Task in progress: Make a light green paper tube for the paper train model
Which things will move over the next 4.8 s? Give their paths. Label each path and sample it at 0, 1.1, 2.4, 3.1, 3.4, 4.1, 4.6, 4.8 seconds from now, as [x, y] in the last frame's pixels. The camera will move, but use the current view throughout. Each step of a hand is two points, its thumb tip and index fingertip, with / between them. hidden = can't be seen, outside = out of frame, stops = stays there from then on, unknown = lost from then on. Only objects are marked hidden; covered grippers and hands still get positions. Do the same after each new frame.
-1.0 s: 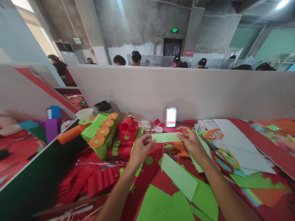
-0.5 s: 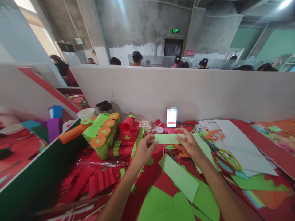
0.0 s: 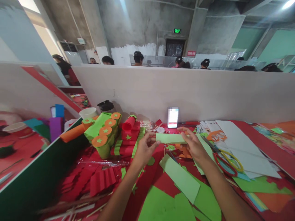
light green paper sheet: [171, 139] [178, 142] [165, 133] [164, 138] [168, 141] [165, 139] stops
left hand: [160, 142]/[158, 137] [164, 147]/[163, 136] [160, 140]/[157, 145] [156, 138]/[149, 131] [160, 143]/[161, 141] [161, 142]/[161, 139] [166, 147]/[164, 138] [163, 143]/[161, 136]
right hand: [182, 133]/[178, 129] [190, 130]/[190, 126] [178, 140]/[180, 140] [175, 145]/[170, 135] [173, 142]/[172, 141] [174, 143]/[171, 136] [175, 136]/[175, 133] [174, 140]/[173, 132]

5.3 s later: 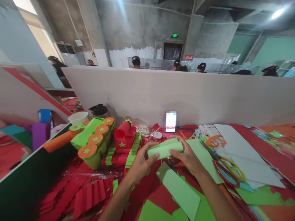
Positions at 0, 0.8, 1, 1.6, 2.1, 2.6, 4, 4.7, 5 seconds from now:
light green paper sheet: [165, 149] [163, 153] [163, 153] [162, 152] [159, 152] [160, 154] [170, 161] [163, 160] [162, 160]
left hand: [160, 154]/[160, 145] [157, 155]/[158, 148] [157, 155]/[157, 148] [158, 152]/[155, 147] [156, 152]/[153, 147] [157, 154]/[155, 149] [165, 170]/[167, 163] [168, 166]/[168, 163] [171, 167]/[170, 161]
right hand: [170, 149]/[171, 139] [178, 147]/[172, 139] [175, 150]/[170, 142] [174, 155]/[170, 145] [180, 145]/[174, 139] [172, 132]/[168, 131] [178, 156]/[172, 159] [169, 152]/[164, 153] [169, 151]/[163, 150]

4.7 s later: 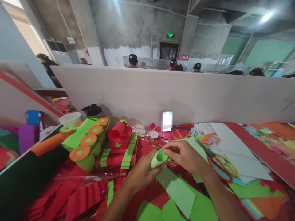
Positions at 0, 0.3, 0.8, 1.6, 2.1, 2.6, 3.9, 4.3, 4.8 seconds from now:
light green paper sheet: [159, 160] [158, 160] [159, 161] [156, 178] [157, 181] [156, 179] [164, 150] [164, 150] [166, 157]
left hand: [164, 165]/[164, 163] [166, 166]/[165, 160] [167, 169]/[167, 161] [169, 184]/[170, 162] [170, 189]/[171, 165] [167, 184]/[170, 165] [154, 156]/[157, 148] [154, 155]/[157, 147] [151, 157]/[156, 151]
right hand: [165, 152]/[160, 152] [165, 151]/[159, 150] [164, 152]/[161, 154] [166, 157]/[165, 158] [166, 160]/[166, 162] [166, 159]/[167, 162] [178, 142]/[177, 140] [178, 143]/[177, 140] [181, 150]/[180, 149]

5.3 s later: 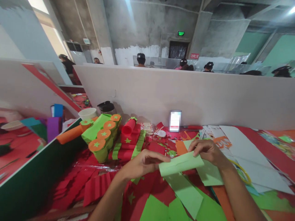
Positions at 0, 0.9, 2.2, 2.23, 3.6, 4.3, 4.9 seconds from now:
light green paper sheet: [181, 164] [178, 199] [152, 141] [153, 141] [165, 143] [162, 143] [161, 143]
left hand: [163, 166]/[170, 164] [183, 200]/[176, 194] [156, 142]/[152, 138] [157, 142]/[152, 138] [161, 147]/[160, 146] [161, 146]/[159, 146] [161, 147]/[158, 145]
right hand: [194, 155]/[194, 157] [185, 169]/[179, 168] [167, 146]/[166, 148] [167, 146]/[166, 148] [179, 143]/[180, 147] [175, 144]/[175, 145] [215, 155]/[208, 150]

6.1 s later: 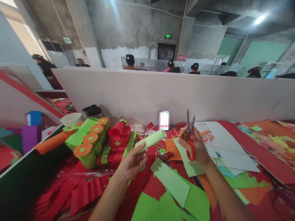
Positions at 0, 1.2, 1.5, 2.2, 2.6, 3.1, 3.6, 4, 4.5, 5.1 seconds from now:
light green paper sheet: [151, 140] [161, 137] [158, 141] [155, 145] [145, 137] [143, 136] [143, 136] [141, 135] stops
scissors with red and yellow handles: [190, 136] [183, 134] [179, 135] [176, 137] [177, 136] [174, 144] [174, 145] [170, 145] [167, 144] [167, 144]
left hand: [146, 145]/[145, 144] [151, 144]/[149, 144] [153, 147]/[153, 146] [154, 150]/[154, 153] [144, 141]/[142, 140] [140, 141]/[138, 140] [142, 140]/[140, 139] [141, 139]/[139, 138] stops
right hand: [179, 143]/[183, 134] [174, 137]/[179, 131] [172, 140]/[176, 133] [168, 141]/[172, 135] [176, 138]/[172, 137] [169, 150]/[169, 145] [167, 150]/[168, 146] [164, 149]/[164, 145] [162, 148]/[163, 145] [161, 147]/[161, 145]

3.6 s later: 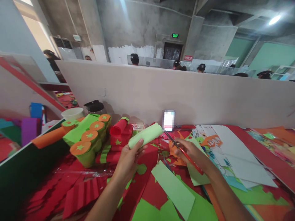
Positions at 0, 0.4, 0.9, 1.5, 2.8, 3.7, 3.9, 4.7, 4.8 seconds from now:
light green paper sheet: [146, 136] [143, 135] [143, 136] [143, 135] [144, 136] [143, 137] [140, 134] [158, 150] [158, 149]
scissors with red and yellow handles: [181, 150] [176, 149] [173, 147] [173, 147] [173, 148] [173, 148] [175, 148] [185, 138] [185, 138]
left hand: [145, 141]/[142, 140] [143, 140]/[142, 138] [143, 139]/[142, 138] [142, 139]/[142, 138] [143, 141]/[143, 142] [142, 142]/[143, 141] [141, 140]/[141, 140] [155, 155]/[156, 158] [155, 155]/[155, 158]
right hand: [172, 153]/[172, 150] [169, 152]/[169, 148] [166, 152]/[167, 148] [165, 150]/[165, 148] [165, 146]/[167, 151] [165, 147]/[167, 151] [170, 148]/[169, 151] [177, 144]/[178, 138] [176, 145]/[177, 138]

